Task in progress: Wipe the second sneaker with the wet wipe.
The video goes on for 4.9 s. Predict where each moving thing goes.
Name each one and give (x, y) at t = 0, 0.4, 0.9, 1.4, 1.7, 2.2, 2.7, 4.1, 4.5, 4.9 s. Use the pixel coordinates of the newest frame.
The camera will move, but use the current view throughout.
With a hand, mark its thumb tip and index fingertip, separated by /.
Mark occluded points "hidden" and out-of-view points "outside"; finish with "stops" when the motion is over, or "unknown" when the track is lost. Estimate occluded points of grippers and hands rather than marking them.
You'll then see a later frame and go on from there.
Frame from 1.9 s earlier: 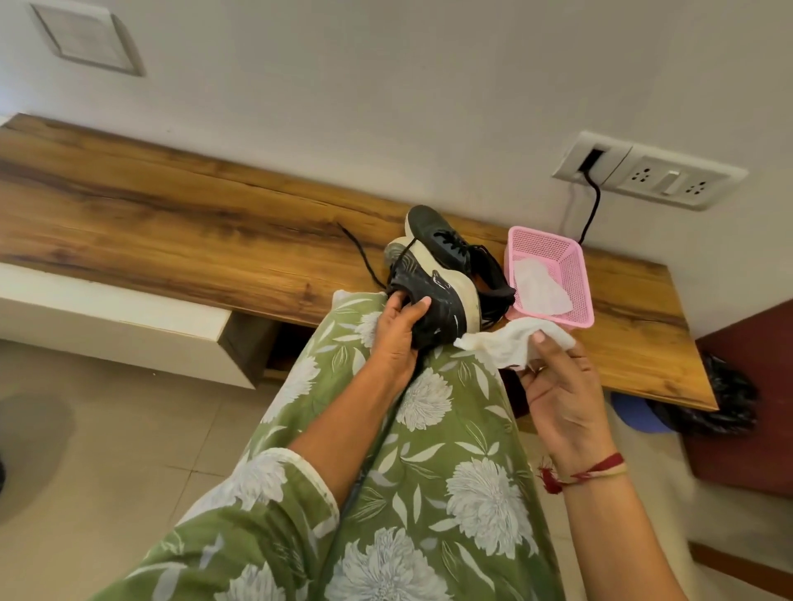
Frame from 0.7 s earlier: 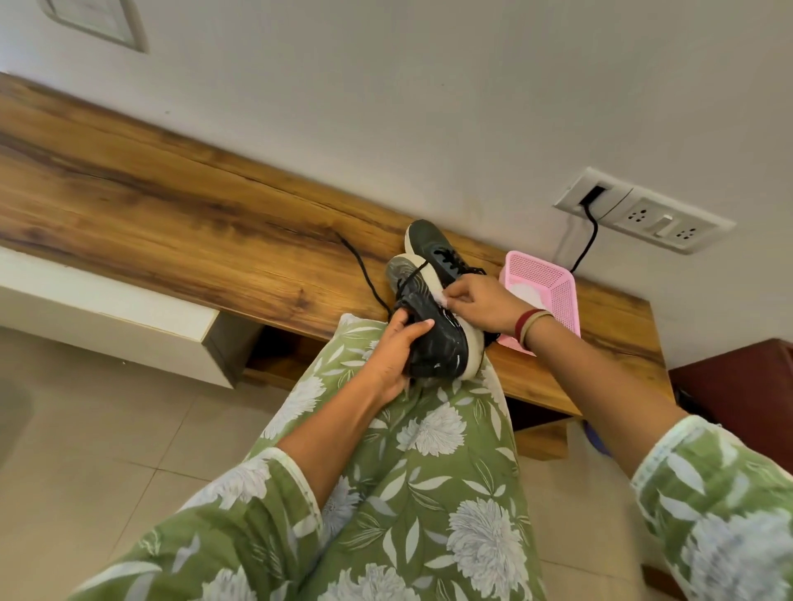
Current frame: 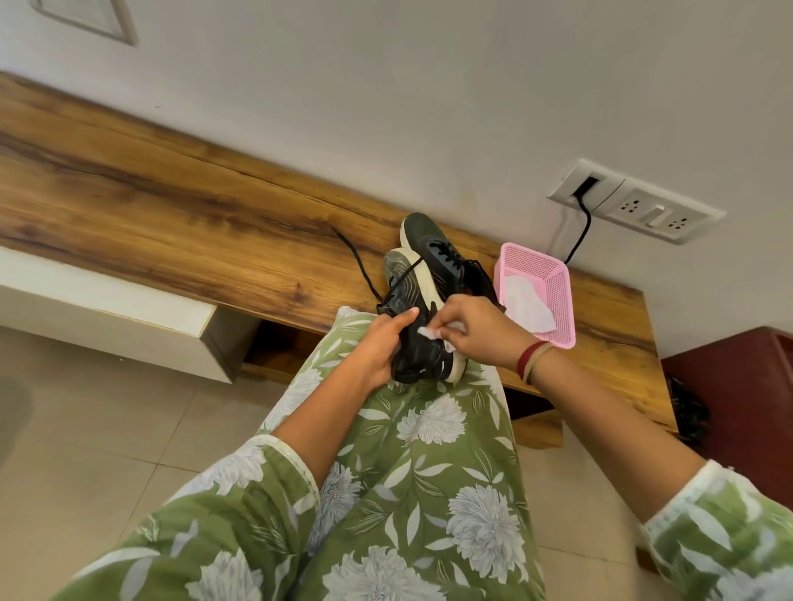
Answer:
white wet wipe: (432, 335) (434, 312) (437, 318) (427, 305) (418, 328) (435, 305) (426, 342) (428, 297) (416, 317) (426, 282)
left hand: (421, 311)/(427, 322) (421, 312)/(430, 318) (423, 306)/(421, 320) (413, 306)/(433, 313) (402, 319)/(422, 321) (415, 328)/(399, 275) (401, 324)/(398, 280) (393, 317)/(384, 280) (394, 319)/(381, 274) (394, 316)/(389, 282)
right hand: (437, 327)/(427, 326) (443, 312)/(433, 307) (446, 319)/(436, 315) (424, 299)/(417, 292) (433, 326)/(416, 322) (431, 291)/(425, 289) (430, 333)/(416, 332) (437, 290)/(422, 285) (437, 330)/(420, 320) (435, 273)/(419, 274)

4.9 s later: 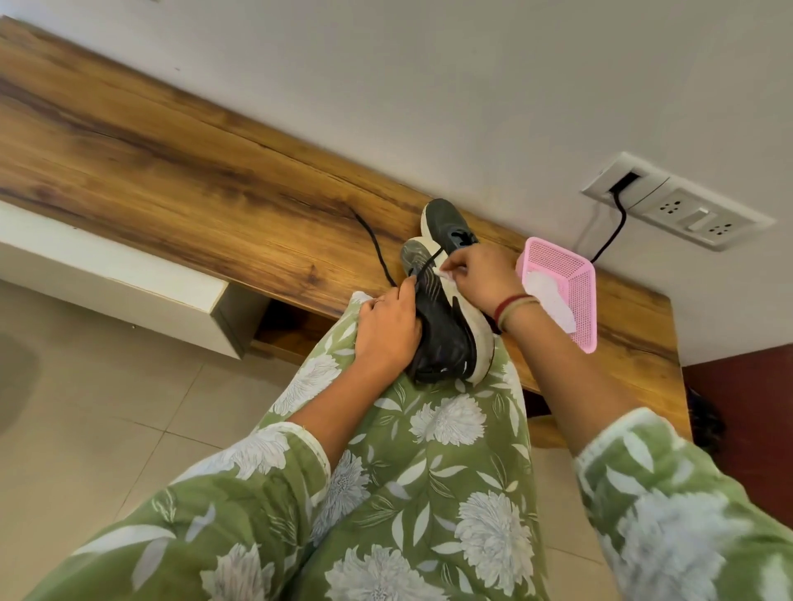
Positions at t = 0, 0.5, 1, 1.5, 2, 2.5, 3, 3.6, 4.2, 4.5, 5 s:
black sneaker with white sole: (445, 313) (429, 314) (436, 315) (440, 316) (431, 308) (428, 299) (444, 319) (442, 319) (443, 309) stops
white wet wipe: (446, 275) (438, 319) (430, 295) (455, 300) (429, 333) (421, 309) (460, 306) (453, 303) (465, 303) (430, 349) (432, 348)
left hand: (410, 307)/(408, 271) (403, 314)/(403, 268) (410, 309)/(413, 269) (408, 311)/(415, 268) (408, 315)/(412, 268) (406, 315)/(413, 267) (417, 322)/(429, 266) (415, 319)/(428, 270) (420, 309)/(424, 268) (414, 314)/(425, 267) (411, 312)/(424, 270)
right hand: (457, 267)/(440, 266) (445, 312)/(430, 312) (442, 293)/(424, 287) (462, 290)/(448, 287) (449, 334)/(432, 334) (438, 311)/(415, 301) (468, 294)/(451, 287) (465, 297)/(446, 288) (476, 314)/(462, 298) (448, 375)/(432, 356) (446, 381)/(431, 360)

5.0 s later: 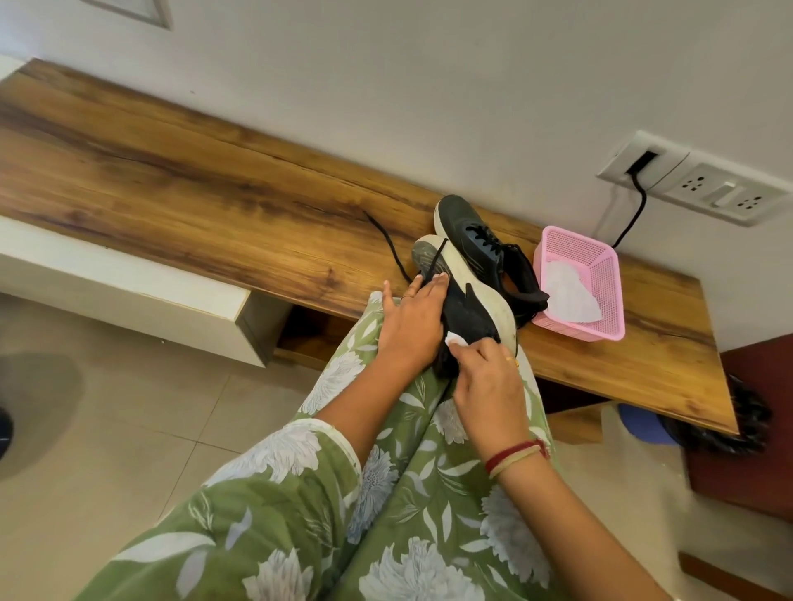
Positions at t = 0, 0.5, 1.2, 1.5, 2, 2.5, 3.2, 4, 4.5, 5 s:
white wet wipe: (455, 341) (455, 351) (464, 301) (473, 324) (474, 336) (465, 329) (483, 349) (495, 348) (483, 321) (496, 304)
left hand: (431, 307)/(441, 264) (431, 307)/(442, 266) (443, 313)/(441, 263) (441, 312)/(439, 261) (438, 307)/(442, 263) (440, 311)/(439, 261) stops
right hand: (472, 373)/(455, 352) (472, 376)/(453, 364) (477, 300)/(463, 292) (491, 312)/(470, 306) (490, 317)/(469, 319) (482, 331)/(461, 325) (501, 377)/(487, 356) (500, 341)/(495, 333) (485, 283)/(471, 281) (486, 271)/(474, 269)

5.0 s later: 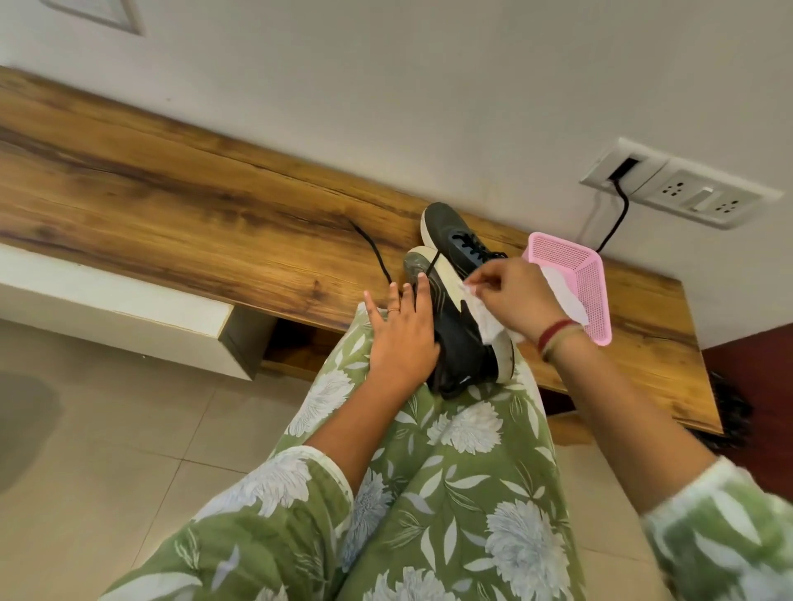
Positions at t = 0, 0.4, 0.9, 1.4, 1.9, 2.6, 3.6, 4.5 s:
white wet wipe: (484, 316) (456, 287) (454, 281) (472, 287) (478, 328) (449, 293) (457, 275) (468, 169)
left hand: (433, 327)/(422, 269) (426, 325)/(408, 283) (415, 322)/(415, 315) (424, 320)/(412, 307) (426, 320)/(411, 307) (434, 316)/(410, 307) (433, 325)/(397, 278) (423, 319)/(406, 269)
right hand: (474, 284)/(461, 281) (457, 260)/(444, 262) (444, 256)/(435, 259) (448, 268)/(441, 268) (450, 309)/(442, 314) (437, 267)/(428, 273) (446, 255)/(438, 256) (451, 166)/(436, 171)

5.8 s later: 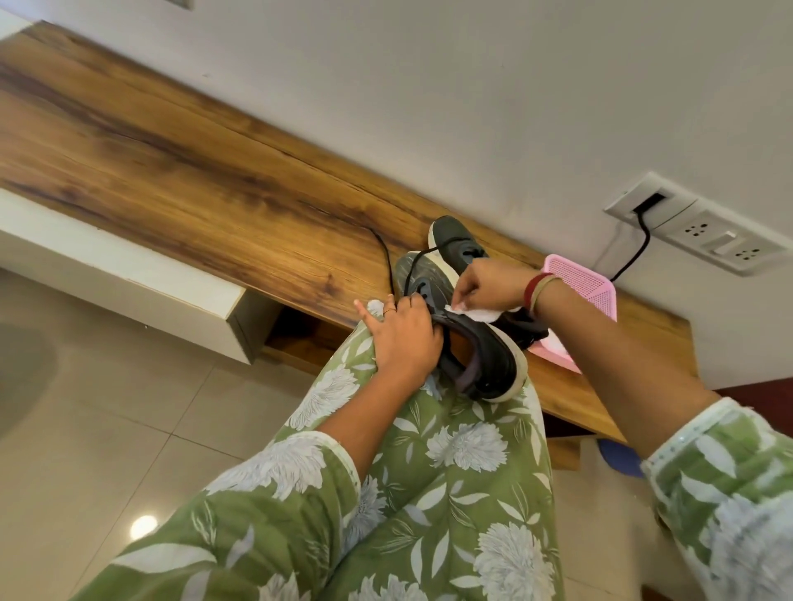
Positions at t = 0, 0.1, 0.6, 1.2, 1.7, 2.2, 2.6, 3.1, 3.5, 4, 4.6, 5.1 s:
white wet wipe: (477, 313) (469, 277) (444, 306) (439, 290) (451, 275) (450, 283) (459, 316) (446, 312) (447, 307) (466, 277) (486, 334) (495, 355)
left hand: (437, 320)/(417, 295) (437, 319)/(416, 288) (445, 320)/(414, 280) (439, 318)/(411, 278) (441, 318)/(412, 279) (441, 318)/(411, 283) (444, 324)/(412, 291) (440, 327)/(410, 292) (436, 325)/(408, 289) (437, 324)/(437, 286) (429, 330)/(432, 290) (422, 326)/(431, 283)
right hand: (455, 301)/(450, 306) (460, 256)/(449, 259) (452, 297)/(437, 298) (446, 286)/(437, 289) (445, 260)/(434, 262) (448, 269)/(432, 271) (450, 308)/(436, 312) (448, 304)/(433, 308) (462, 299)/(439, 295) (462, 258)/(448, 256) (467, 321)/(458, 325) (477, 334)/(465, 332)

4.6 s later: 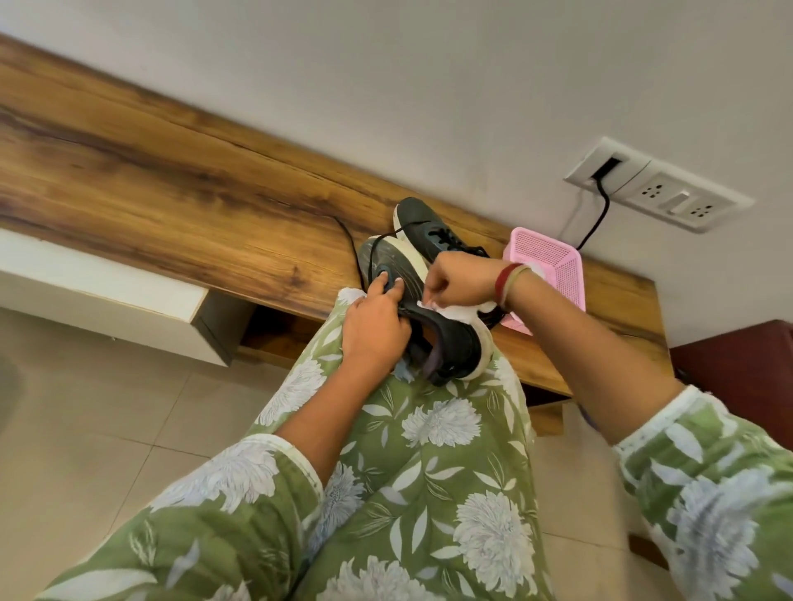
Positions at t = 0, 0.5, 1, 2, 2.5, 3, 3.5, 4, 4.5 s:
black sneaker with white sole: (426, 312) (425, 310) (416, 304) (420, 302) (421, 302) (422, 302) (419, 302) stops
white wet wipe: (454, 311) (463, 331) (419, 301) (453, 318) (460, 323) (453, 336) (458, 313) (438, 342) (439, 339)
right hand: (433, 300)/(426, 306) (444, 313)/(432, 311) (428, 298)/(415, 294) (455, 294)/(440, 283) (477, 316)/(462, 301) (459, 373)/(451, 339) (467, 315)/(459, 294) (449, 343)/(438, 321) (448, 338)/(436, 323)

